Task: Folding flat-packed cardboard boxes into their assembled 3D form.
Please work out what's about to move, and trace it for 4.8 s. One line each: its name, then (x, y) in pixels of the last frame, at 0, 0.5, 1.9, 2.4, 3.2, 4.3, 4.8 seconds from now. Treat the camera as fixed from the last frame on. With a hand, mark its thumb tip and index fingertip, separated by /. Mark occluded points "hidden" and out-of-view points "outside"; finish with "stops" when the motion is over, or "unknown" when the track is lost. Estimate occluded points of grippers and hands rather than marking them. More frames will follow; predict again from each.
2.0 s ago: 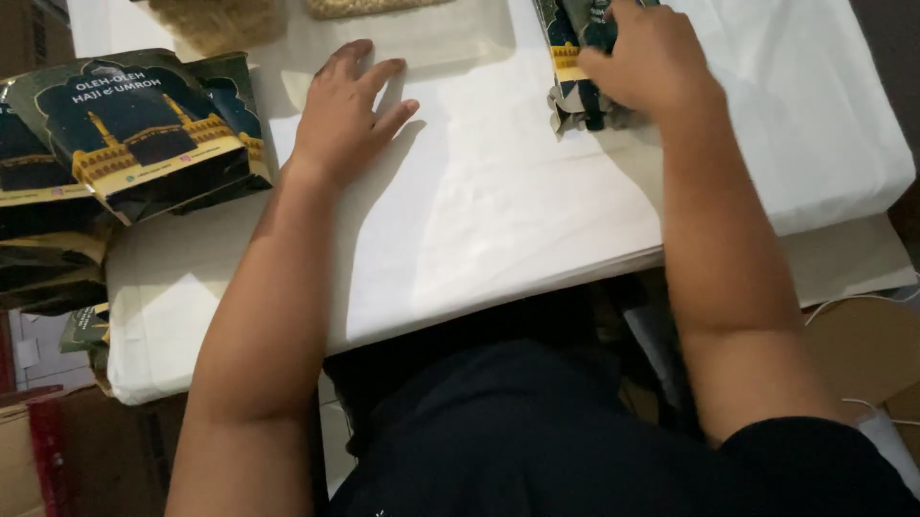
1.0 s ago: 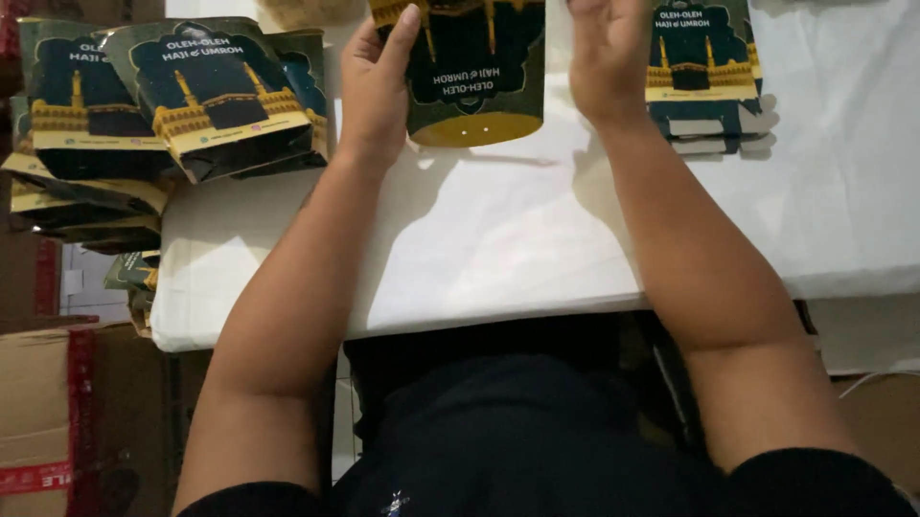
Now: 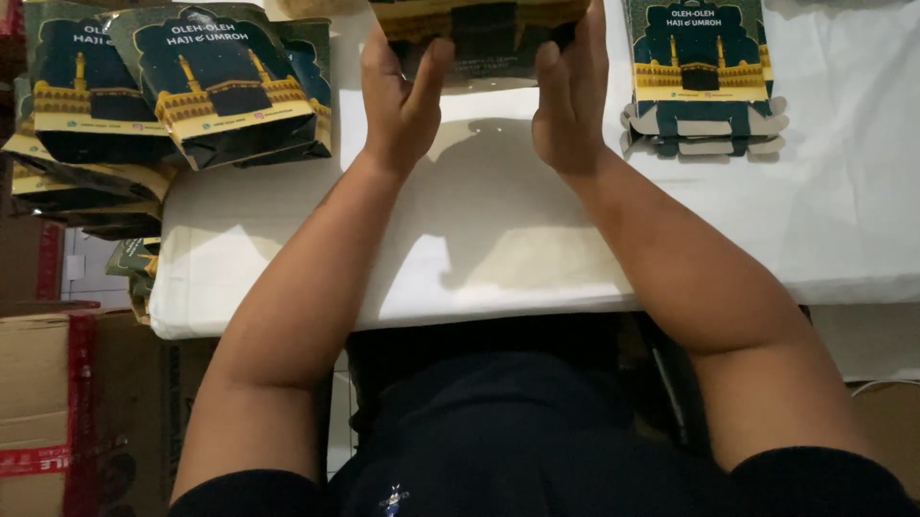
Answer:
green and gold printed cardboard gift box: (482, 36) (487, 34) (489, 44) (504, 58) (495, 60) (491, 69) (486, 63)
left hand: (439, 45)/(440, 33) (452, 70)/(427, 6) (518, 99)/outside (493, 99)/(487, 46) (463, 56)/(466, 31) (495, 113)/(486, 55) (480, 97)/(443, 16)
right hand: (552, 48)/outside (556, 47)/(543, 8) (573, 62)/outside (535, 63)/(536, 34) (571, 41)/(565, 25) (494, 105)/(544, 34) (489, 84)/(511, 35)

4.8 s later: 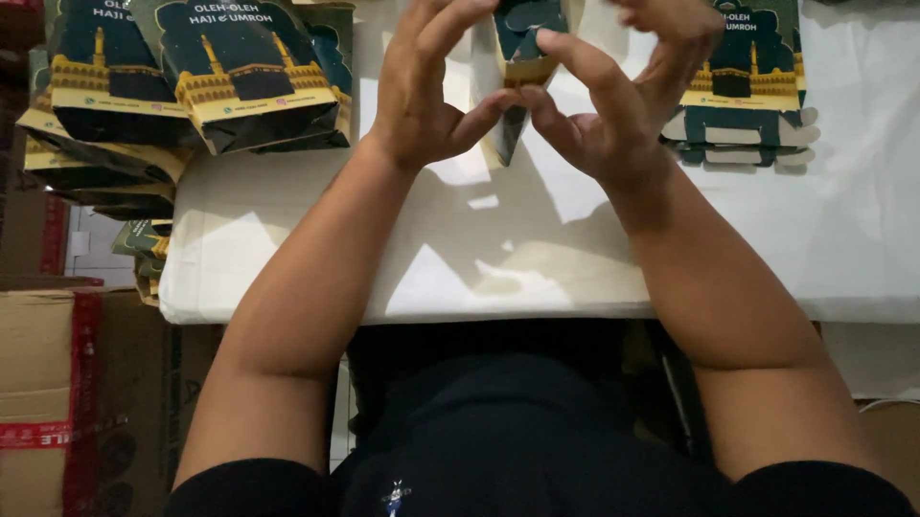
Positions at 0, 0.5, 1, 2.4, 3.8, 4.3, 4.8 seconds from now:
green and gold printed cardboard gift box: (522, 60) (524, 67) (522, 65) (535, 61) (512, 51) (521, 17) (555, 32)
left hand: (511, 95)/(481, 9) (503, 87)/(508, 56) (492, 91)/(484, 27) (520, 112)/(537, 62) (514, 80)/(487, 49) (493, 40)/outside (506, 64)/(517, 26)
right hand: (524, 82)/(550, 32) (525, 86)/(552, 46) (536, 106)/(552, 45) (562, 98)/(553, 63) (536, 100)/(532, 56) (581, 81)/(650, 8) (530, 51)/(548, 24)

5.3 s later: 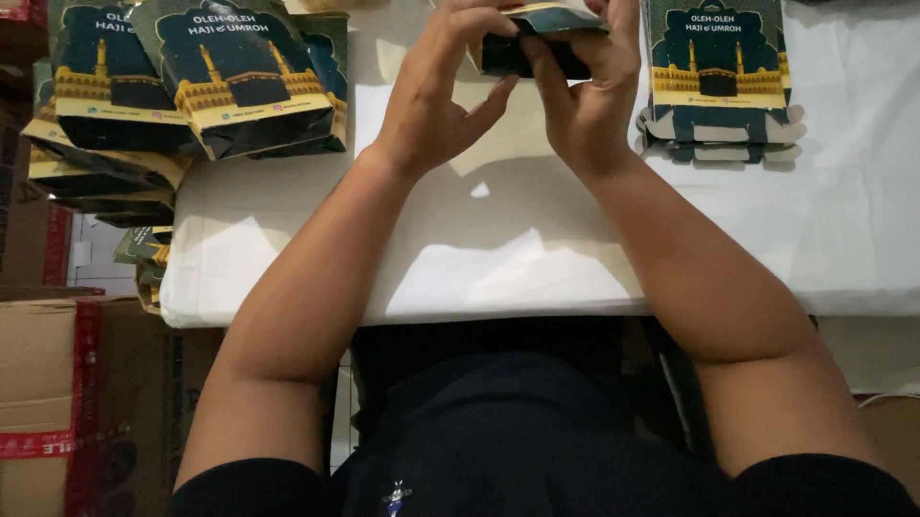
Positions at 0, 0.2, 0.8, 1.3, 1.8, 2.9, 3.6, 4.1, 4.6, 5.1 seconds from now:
green and gold printed cardboard gift box: (539, 36) (537, 38) (536, 39) (515, 35) (494, 41) (507, 17) (506, 36) (526, 67) stops
left hand: (513, 72)/(507, 32) (511, 75)/(508, 30) (512, 73)/(507, 28) (481, 67)/(504, 38) (482, 60)/(491, 39) (468, 28)/outside (474, 44)/outside (537, 138)/(514, 53) (538, 139)/(521, 61) (530, 129)/(493, 47)
right hand: (535, 38)/(536, 33) (538, 47)/(537, 26) (526, 46)/(537, 53) (558, 42)/(542, 2) (533, 58)/(529, 22) (555, 27)/outside (505, 87)/(559, 10) (595, 106)/(561, 32) (565, 79)/(570, 21) (549, 55)/(570, 17)

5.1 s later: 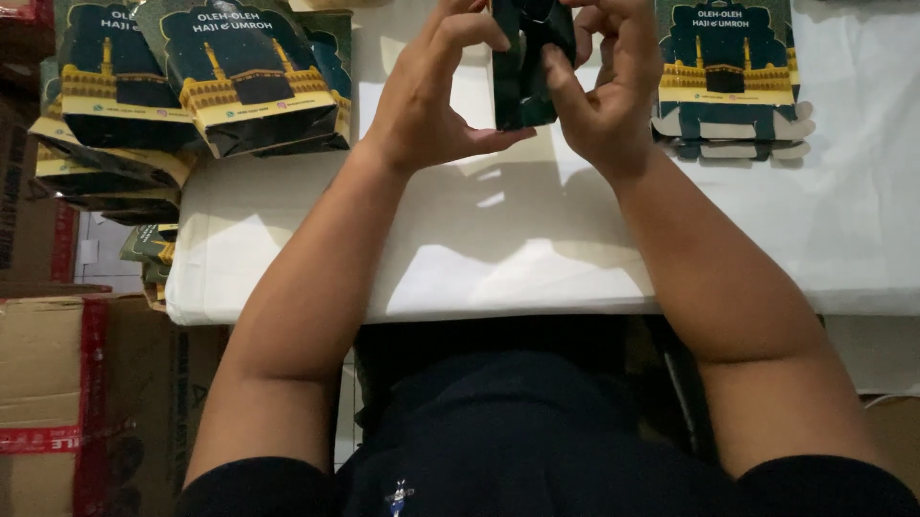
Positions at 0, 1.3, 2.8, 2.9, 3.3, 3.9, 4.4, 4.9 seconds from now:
green and gold printed cardboard gift box: (529, 65) (527, 55) (517, 23) (526, 49) (493, 47) (491, 64) (499, 52) (498, 51)
left hand: (533, 126)/(496, 44) (518, 151)/outside (460, 18)/outside (475, 27)/outside (520, 88)/outside (461, 40)/(450, 5) (477, 34)/(463, 18) (471, 30)/(456, 20)
right hand: (553, 52)/(574, 13) (523, 122)/outside unknown

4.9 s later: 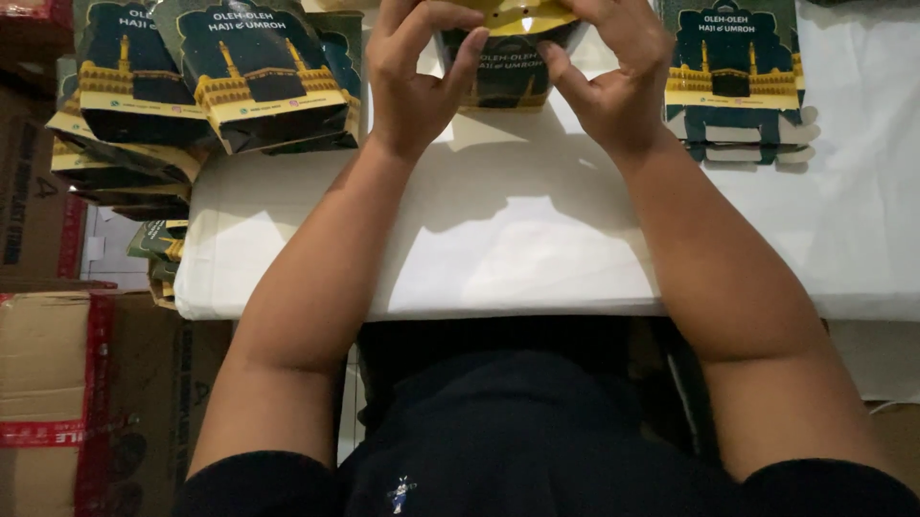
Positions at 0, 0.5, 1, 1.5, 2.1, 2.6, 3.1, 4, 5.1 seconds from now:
green and gold printed cardboard gift box: (507, 52) (508, 53) (508, 59) (506, 55) (509, 50) (500, 44) (115, 74) (172, 45) (172, 45)
left hand: (482, 31)/(467, 21) (480, 41)/outside (487, 38)/(475, 44) (476, 29)/(458, 33) (475, 50)/outside (463, 99)/outside (30, 46)/outside (476, 51)/(461, 8) (502, 94)/(503, 56)
right hand: (544, 37)/(561, 4) (550, 46)/outside (509, 67)/(533, 4) (580, 29)/(572, 16) (561, 43)/outside (546, 92)/(505, 43) (514, 103)/(497, 85) (511, 82)/(499, 86) (681, 77)/(739, 33)

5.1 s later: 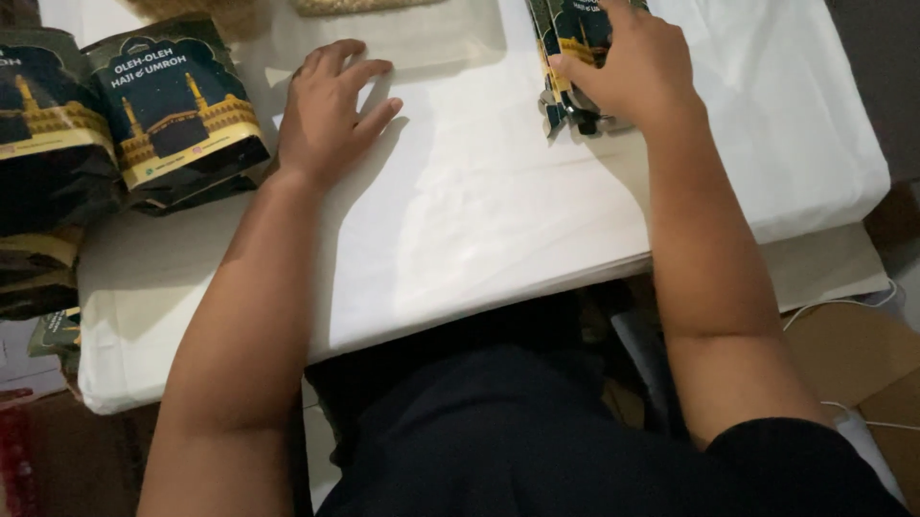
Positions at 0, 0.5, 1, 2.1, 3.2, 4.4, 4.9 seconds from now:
green and gold printed cardboard gift box: (582, 40) (505, 48) (409, 59) (384, 35) (380, 40) (398, 46) (387, 63)
left hand: (393, 102)/(386, 65) (389, 87)/(380, 60) (311, 61)/(357, 62) (396, 88)/outside (391, 84)/(321, 3) (429, 114)/(330, 18) (357, 81)/(369, 54)

